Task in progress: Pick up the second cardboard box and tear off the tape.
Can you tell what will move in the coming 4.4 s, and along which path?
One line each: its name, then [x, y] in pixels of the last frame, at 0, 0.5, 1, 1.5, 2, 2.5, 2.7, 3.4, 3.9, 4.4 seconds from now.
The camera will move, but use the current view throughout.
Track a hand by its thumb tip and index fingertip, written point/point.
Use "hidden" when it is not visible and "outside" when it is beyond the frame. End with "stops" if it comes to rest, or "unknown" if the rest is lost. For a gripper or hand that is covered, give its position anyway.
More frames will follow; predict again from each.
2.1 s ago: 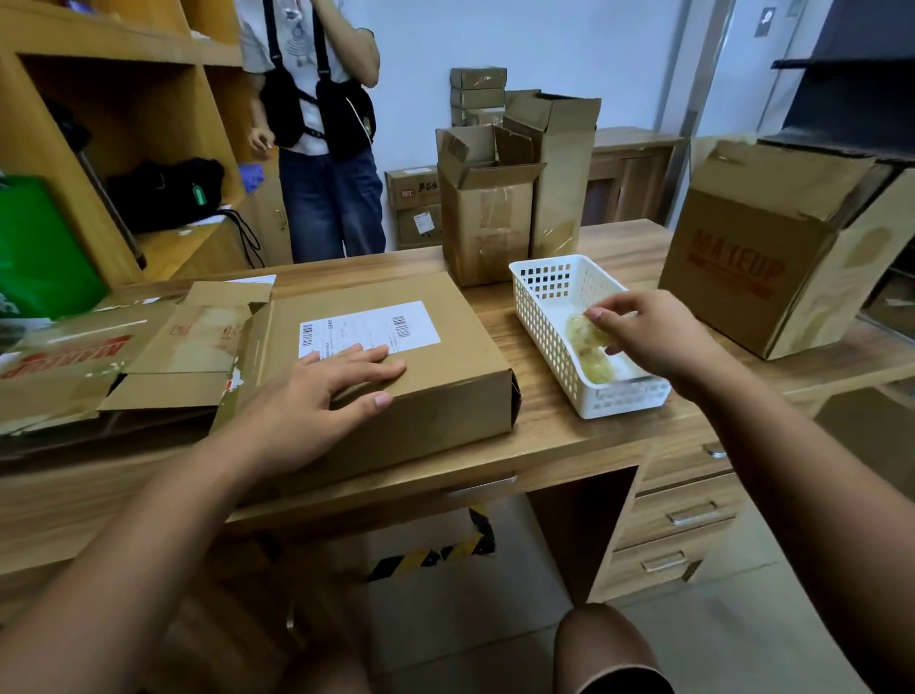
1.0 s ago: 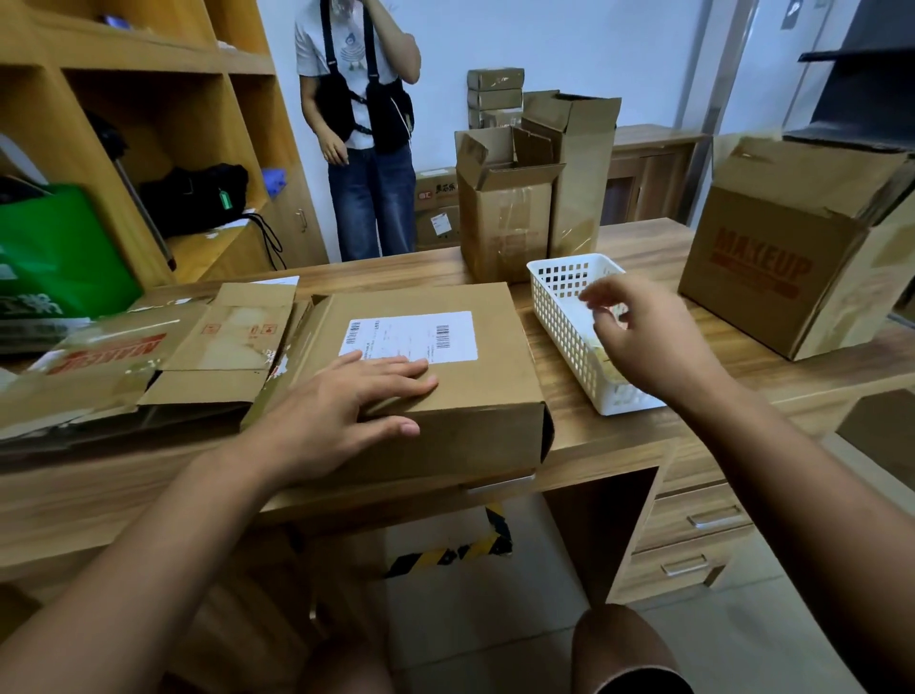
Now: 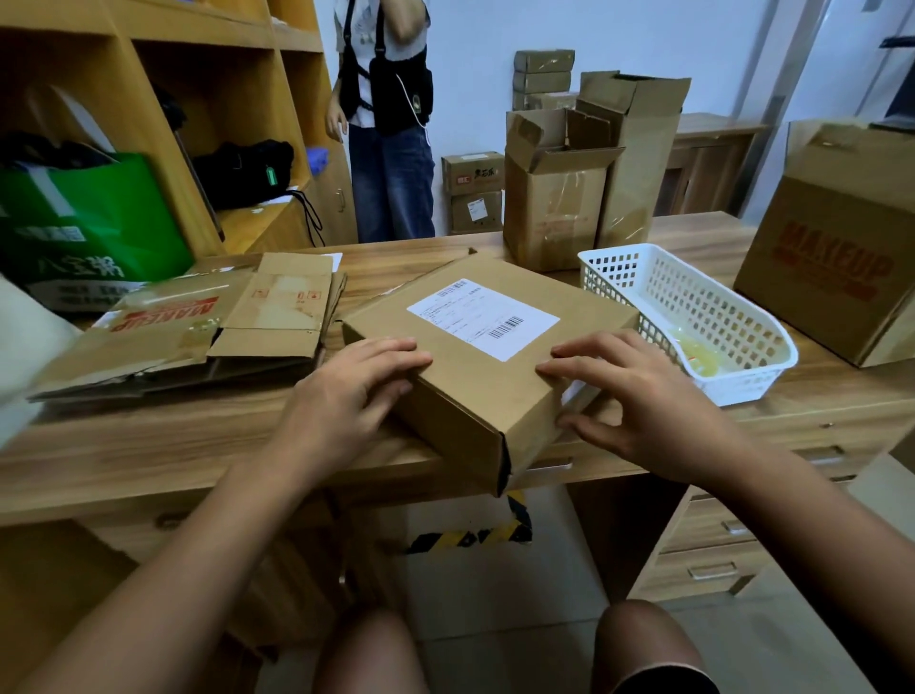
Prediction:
cardboard box with white shipping label: [483, 351] [506, 333] [508, 324] [508, 324] [502, 327] [503, 325] [502, 324] [493, 321] [495, 322] [484, 324]
left hand: [406, 382]/[428, 349] [437, 383]/[444, 350] [422, 417]/[436, 348] [427, 368]/[435, 345] [419, 349]/[419, 338] [417, 349]/[421, 339] [415, 348]/[413, 334] [416, 389]/[410, 337] [413, 380]/[406, 341] [370, 411]/[390, 336]
right hand: [564, 420]/[540, 363] [518, 397]/[519, 348] [612, 379]/[603, 347] [590, 429]/[560, 401] [556, 450]/[533, 425] [482, 409]/[472, 373] [452, 425]/[435, 379] [508, 415]/[488, 401] [551, 368]/[590, 343] [604, 386]/[592, 316]

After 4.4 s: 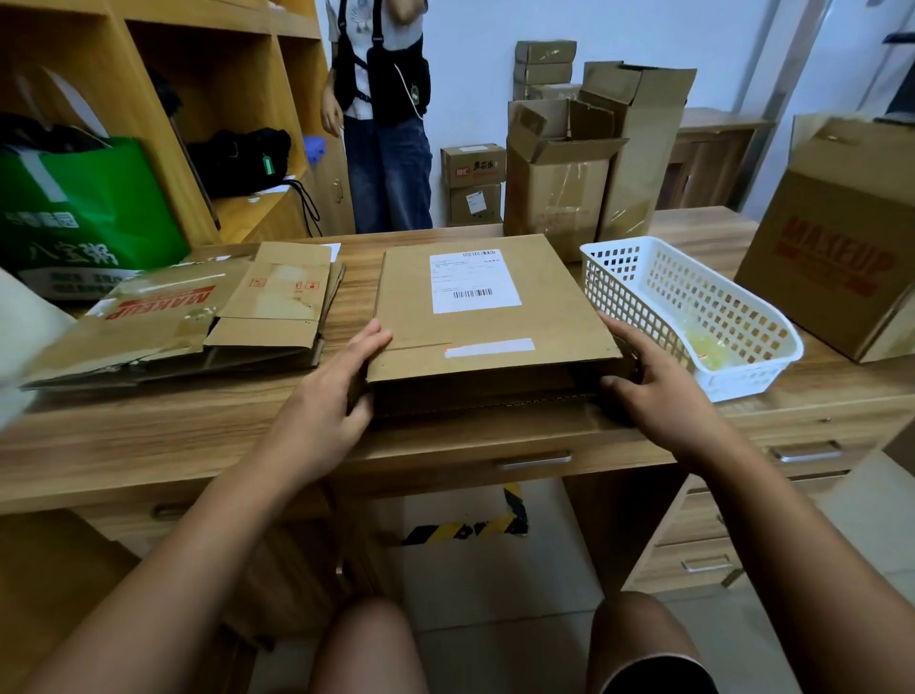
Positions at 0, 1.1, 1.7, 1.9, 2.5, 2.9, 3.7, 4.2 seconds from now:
cardboard box with white shipping label: [486, 315] [481, 353] [480, 348] [483, 342] [360, 269] [230, 253] [235, 316] [239, 319]
left hand: [369, 401]/[391, 327] [409, 391]/[420, 359] [414, 380]/[378, 344] [395, 370]/[370, 332] [251, 305]/[229, 251] [106, 286]/[91, 241] [139, 336]/[168, 321] [173, 344]/[175, 319]
right hand: [605, 378]/[594, 309] [565, 379]/[563, 362] [563, 375]/[574, 351] [572, 374]/[576, 352] [458, 308]/[467, 276] [317, 281]/[324, 262] [277, 326]/[299, 311] [278, 328]/[288, 305]

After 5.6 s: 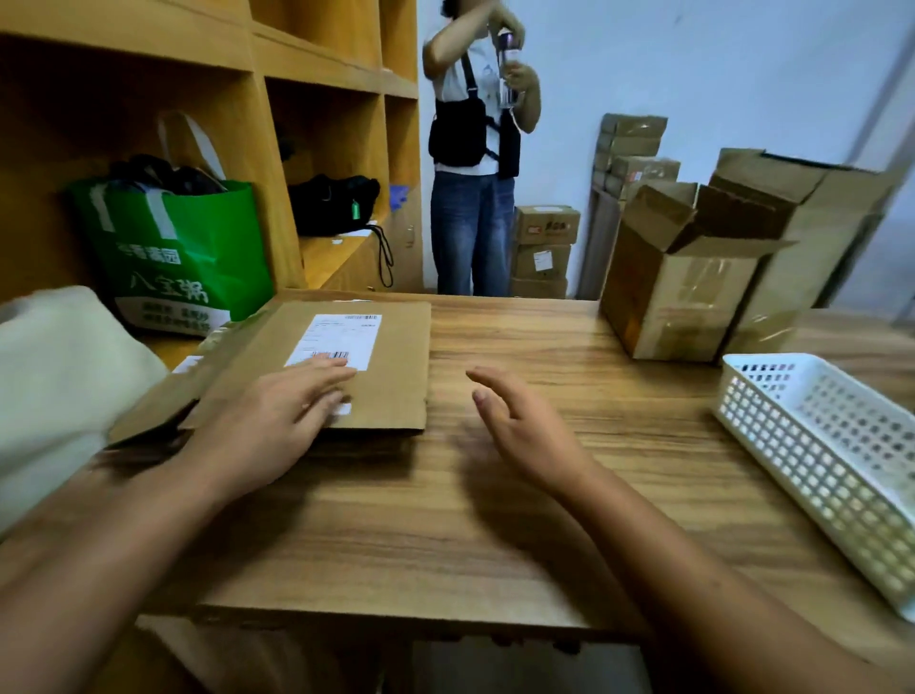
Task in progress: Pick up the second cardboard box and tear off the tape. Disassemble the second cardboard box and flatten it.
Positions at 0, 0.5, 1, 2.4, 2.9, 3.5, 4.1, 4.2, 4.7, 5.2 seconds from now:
MAKEUP cardboard box with orange sticker: [683, 282] [683, 282] [664, 281] [604, 365] [584, 383] [543, 416] [536, 411] [534, 412] [523, 417] [516, 416]
left hand: [336, 395]/[357, 367] [550, 539]/[551, 494] [546, 538]/[554, 499] [514, 519]/[530, 498] [516, 474]/[534, 425] [563, 471]/[560, 427] [606, 456]/[597, 419] [640, 458]/[633, 414] [694, 465]/[702, 424] [673, 455]/[691, 423]
right hand: [472, 392]/[465, 368] [669, 438]/[655, 399] [734, 262]/[745, 201] [823, 366]/[803, 353] outside/[913, 368] [768, 449]/[756, 432] [770, 544]/[758, 500] [755, 547]/[731, 516] [743, 519]/[725, 494] [735, 512]/[721, 492]

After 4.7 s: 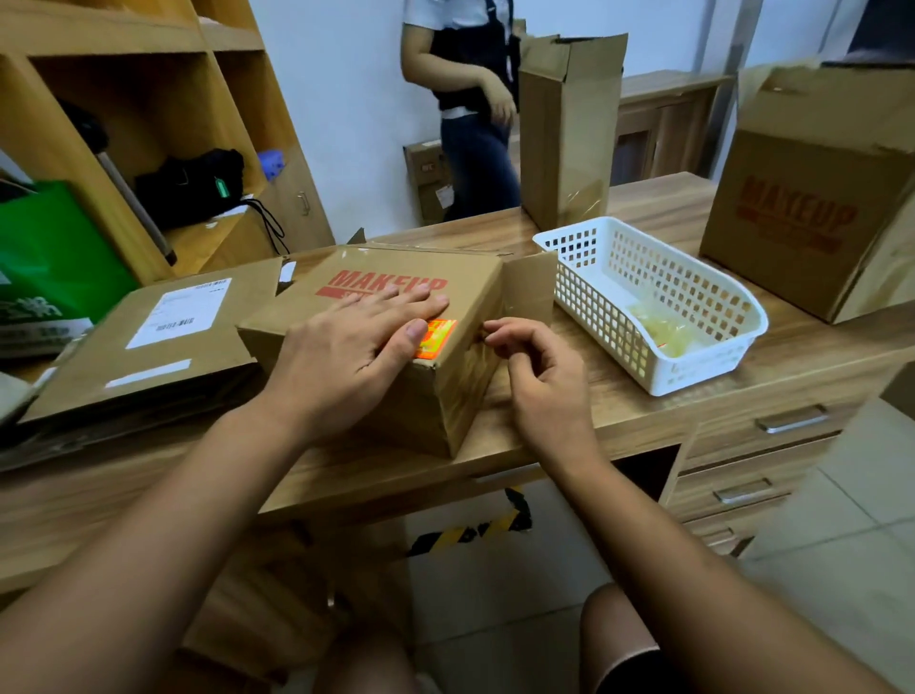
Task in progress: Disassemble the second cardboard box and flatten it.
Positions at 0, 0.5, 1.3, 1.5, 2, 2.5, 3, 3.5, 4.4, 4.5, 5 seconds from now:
left hand: [418, 317]/[447, 288] [411, 315]/[441, 290] [412, 315]/[440, 288] [411, 316]/[439, 290] [408, 317]/[441, 291] [407, 317]/[445, 293] [419, 317]/[450, 302] [484, 334]/[451, 306] stops
right hand: [520, 357]/[491, 340] [515, 354]/[492, 340] [507, 361]/[482, 348] [518, 337]/[507, 307] [521, 315]/[509, 298] [523, 313]/[510, 293] [524, 316]/[516, 291] [534, 324]/[523, 303] [519, 312]/[530, 297] [520, 311]/[530, 296] [525, 313]/[523, 302]

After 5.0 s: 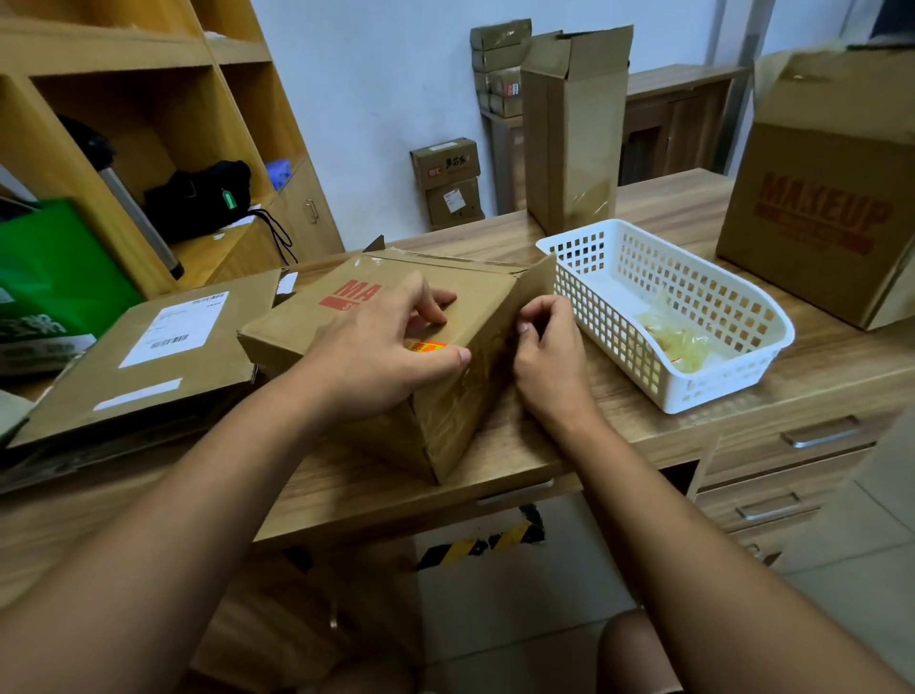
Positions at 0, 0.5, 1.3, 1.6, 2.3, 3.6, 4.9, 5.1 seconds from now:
left hand: [473, 351]/[444, 323] [475, 351]/[444, 324] [474, 348]/[447, 323] [475, 350]/[447, 322] [471, 347]/[448, 317] [473, 322]/[457, 301] stops
right hand: [527, 325]/[525, 313] [521, 331]/[524, 318] [527, 332]/[523, 330] [527, 351]/[522, 346] [519, 338]/[517, 336] [496, 357]/[512, 369] [486, 352]/[492, 333] [491, 354]/[495, 355]

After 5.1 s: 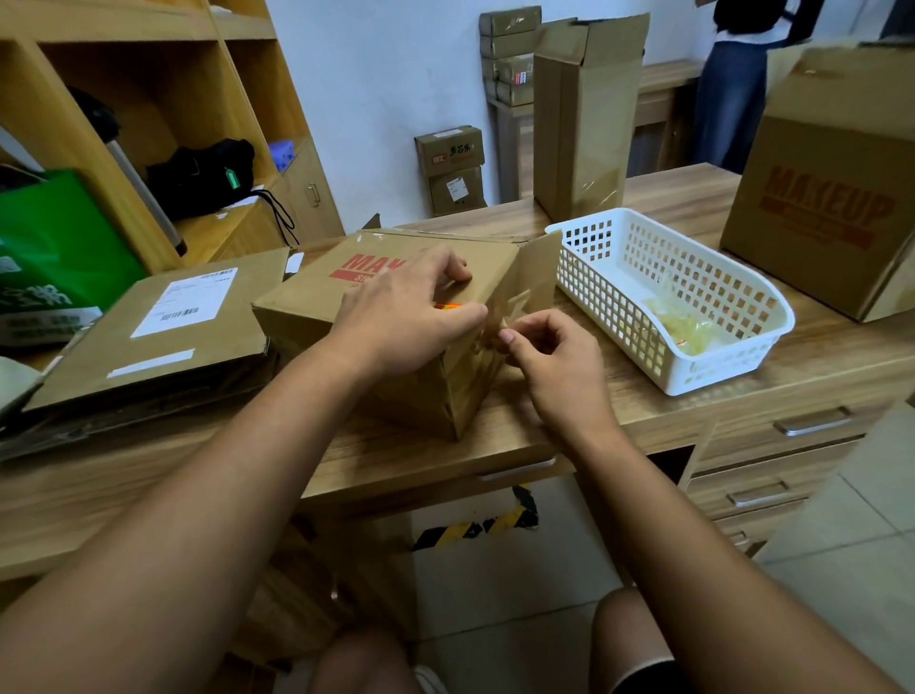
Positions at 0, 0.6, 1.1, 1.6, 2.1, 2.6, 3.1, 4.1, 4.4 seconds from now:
left hand: [488, 300]/[470, 280] [486, 298]/[470, 278] [485, 299]/[469, 279] [486, 299]/[469, 278] [486, 300]/[468, 280] [486, 299]/[467, 276] [488, 295]/[469, 275] [470, 324]/[478, 266] [469, 318]/[476, 264]
right hand: [501, 333]/[505, 334] [524, 343]/[505, 344] [494, 340]/[506, 346] [496, 335]/[499, 325] [506, 356]/[502, 354] [503, 347]/[495, 329] [516, 415]/[508, 400] [537, 355]/[523, 334] [542, 380]/[530, 355]

